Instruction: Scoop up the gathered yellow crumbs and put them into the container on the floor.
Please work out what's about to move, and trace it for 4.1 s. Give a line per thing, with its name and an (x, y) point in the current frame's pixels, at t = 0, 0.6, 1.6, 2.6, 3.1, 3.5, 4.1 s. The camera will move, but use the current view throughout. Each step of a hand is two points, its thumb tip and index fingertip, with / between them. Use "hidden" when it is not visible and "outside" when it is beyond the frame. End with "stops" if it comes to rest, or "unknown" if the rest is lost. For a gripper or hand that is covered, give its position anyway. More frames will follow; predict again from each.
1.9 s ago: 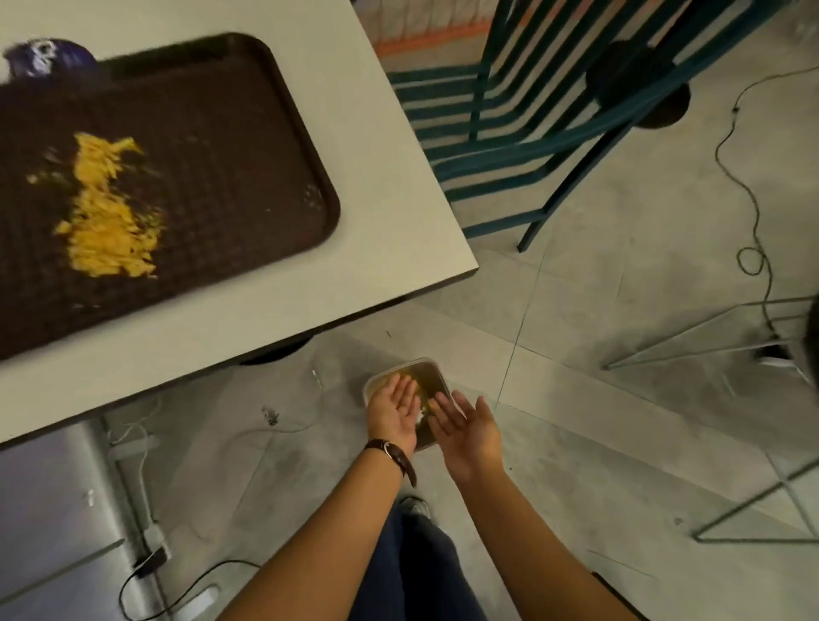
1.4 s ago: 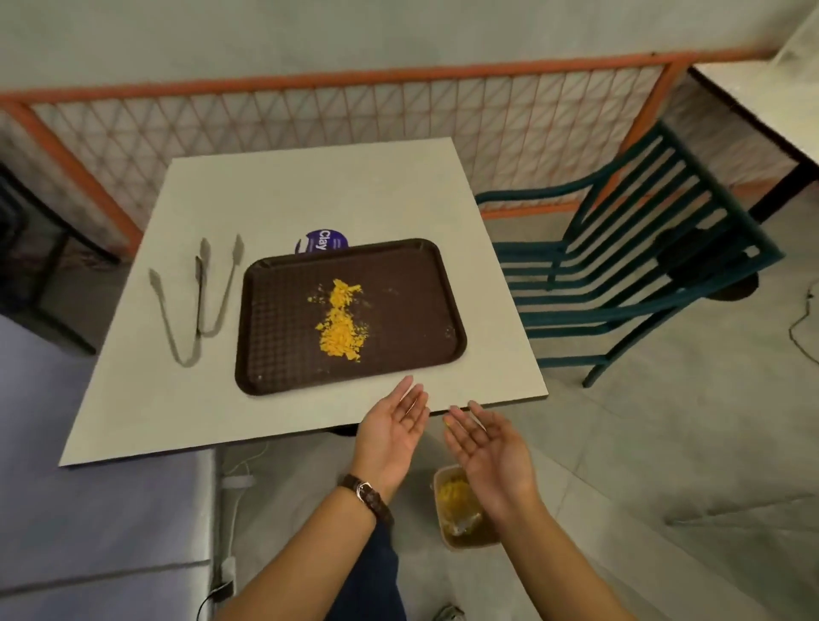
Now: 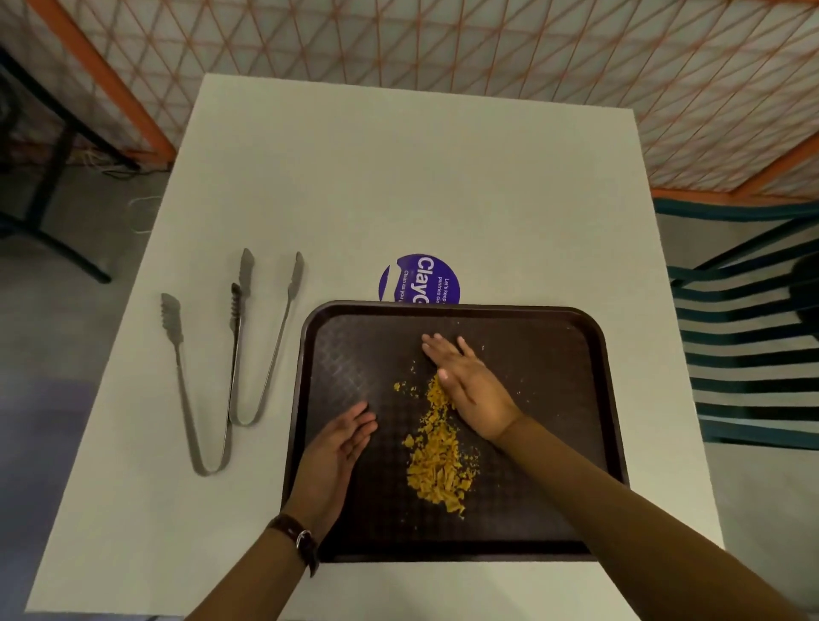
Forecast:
yellow crumbs: (439, 455) (435, 465) (429, 471) (452, 444) (550, 452) (530, 463) (519, 465)
left hand: (352, 419)/(368, 403) (391, 420)/(393, 385) (374, 435)/(379, 399) (393, 459)/(397, 420) (480, 503)/(481, 417) (445, 468)/(471, 455) (448, 434)/(455, 421)
right hand: (438, 366)/(423, 345) (510, 441)/(482, 413) (402, 504)/(438, 413) (479, 399)/(478, 386) (565, 430)/(557, 415) (551, 448)/(539, 427) (540, 447)/(534, 435)

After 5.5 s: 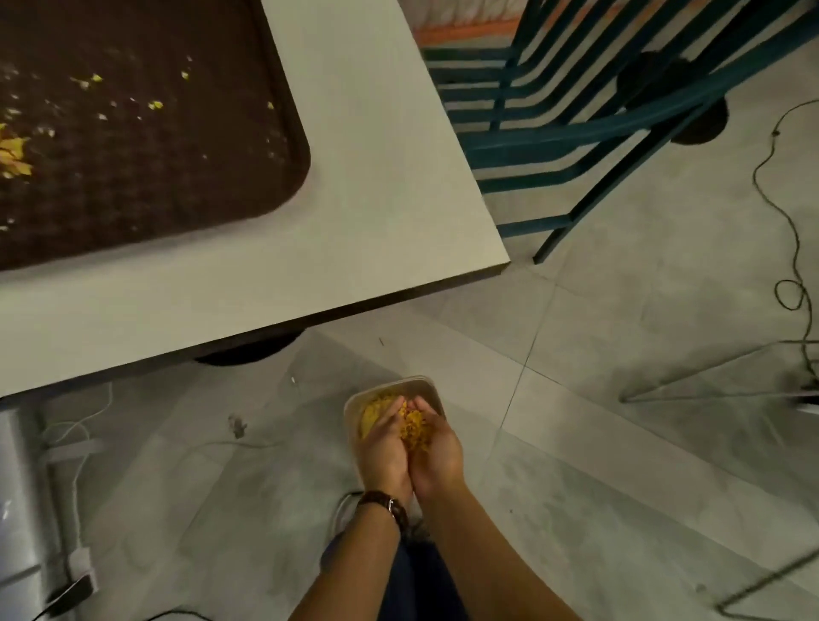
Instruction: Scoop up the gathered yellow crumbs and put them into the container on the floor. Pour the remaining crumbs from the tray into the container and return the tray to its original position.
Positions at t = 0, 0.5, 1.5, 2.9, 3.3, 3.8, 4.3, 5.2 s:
yellow crumbs: (412, 425) outside stops
left hand: (401, 411)/(409, 402) (424, 406)/(423, 391) (469, 394)/(492, 415) outside outside outside outside outside
right hand: (423, 416)/(411, 406) (441, 411)/(424, 421) (493, 398)/(474, 391) outside (93, 56)/(147, 27) outside/(42, 26) outside outside

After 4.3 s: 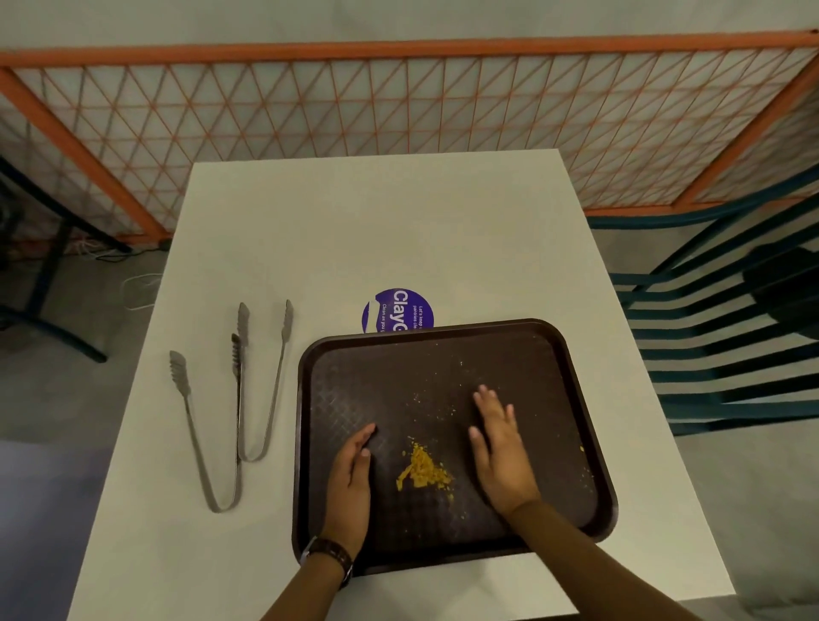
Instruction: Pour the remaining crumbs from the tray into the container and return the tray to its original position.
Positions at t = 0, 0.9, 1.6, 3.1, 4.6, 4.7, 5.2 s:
brown plastic tray: (448, 440) (448, 440) (461, 475) outside outside outside outside
yellow crumbs: (424, 470) (424, 470) (427, 497) outside outside outside hidden
left hand: (366, 449)/(377, 426) (359, 429)/(368, 406) (374, 466)/(388, 446) outside outside outside outside
right hand: (470, 423)/(475, 387) (489, 379)/(469, 352) (575, 395)/(563, 383) outside outside outside outside

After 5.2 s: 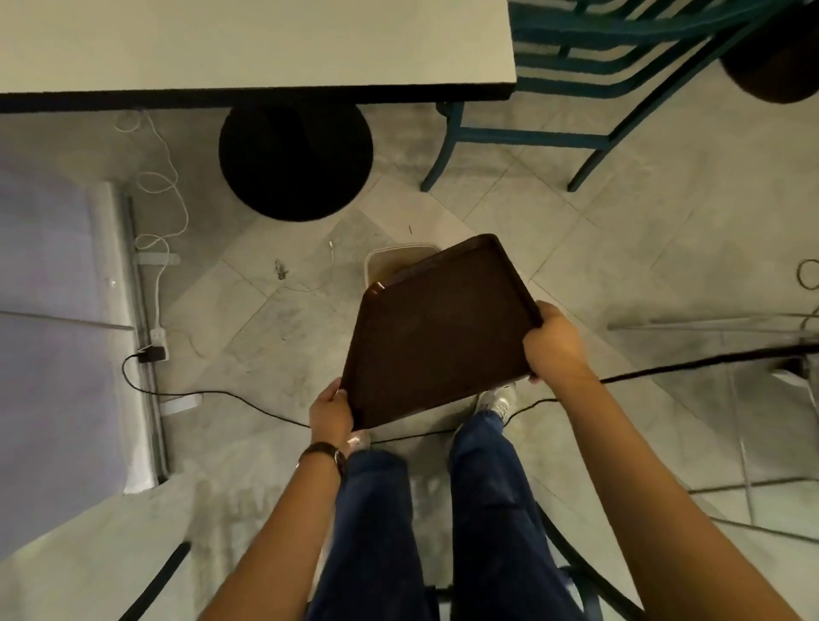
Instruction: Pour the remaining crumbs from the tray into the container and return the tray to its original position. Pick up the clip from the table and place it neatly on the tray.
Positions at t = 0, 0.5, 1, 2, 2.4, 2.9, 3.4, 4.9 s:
brown plastic tray: (438, 333) (462, 394) (383, 163) outside outside outside outside outside
left hand: (340, 396)/(349, 380) (244, 488)/(249, 447) (107, 299)/(109, 252) (67, 7)/(47, 25) outside outside outside outside
right hand: (538, 339)/(527, 308) (658, 487)/(648, 430) (624, 263)/(623, 209) (241, 31)/(271, 51) outside outside outside outside

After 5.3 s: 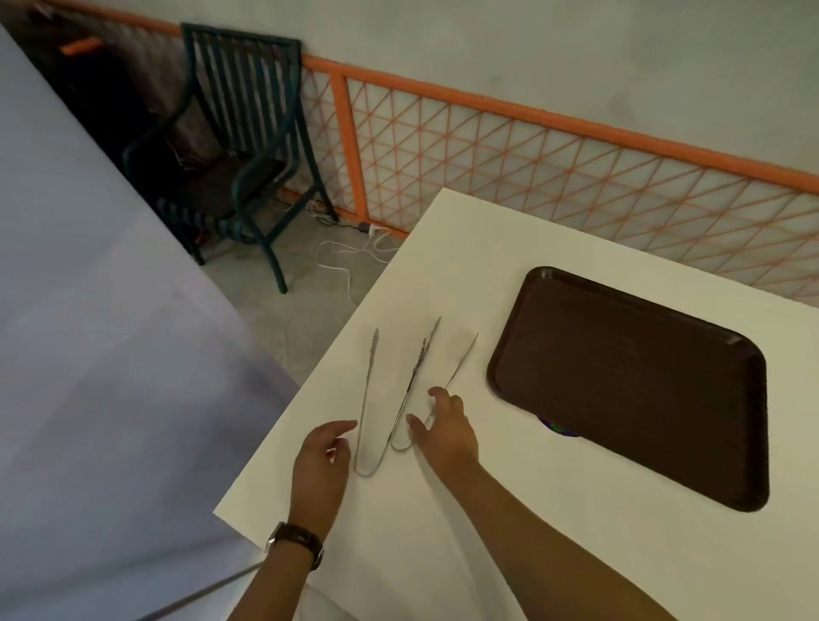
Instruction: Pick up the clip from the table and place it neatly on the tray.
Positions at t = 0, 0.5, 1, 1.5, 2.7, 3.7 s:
metal tongs: (431, 384) (433, 400) (446, 385) (610, 363) (661, 379) (665, 386)
metal tongs with serrated tips: (385, 403) (385, 403) (374, 401) (418, 395) (516, 370) (573, 341)
left hand: (339, 440)/(357, 423) (318, 453)/(331, 433) (392, 440)/(344, 408) (429, 445)/(392, 406) (526, 425)/(492, 380) (587, 384)/(549, 343)
right hand: (409, 414)/(428, 393) (401, 442)/(431, 445) (445, 426)/(474, 392) (598, 411)/(638, 388) (637, 405)/(682, 401) (686, 440)/(726, 434)

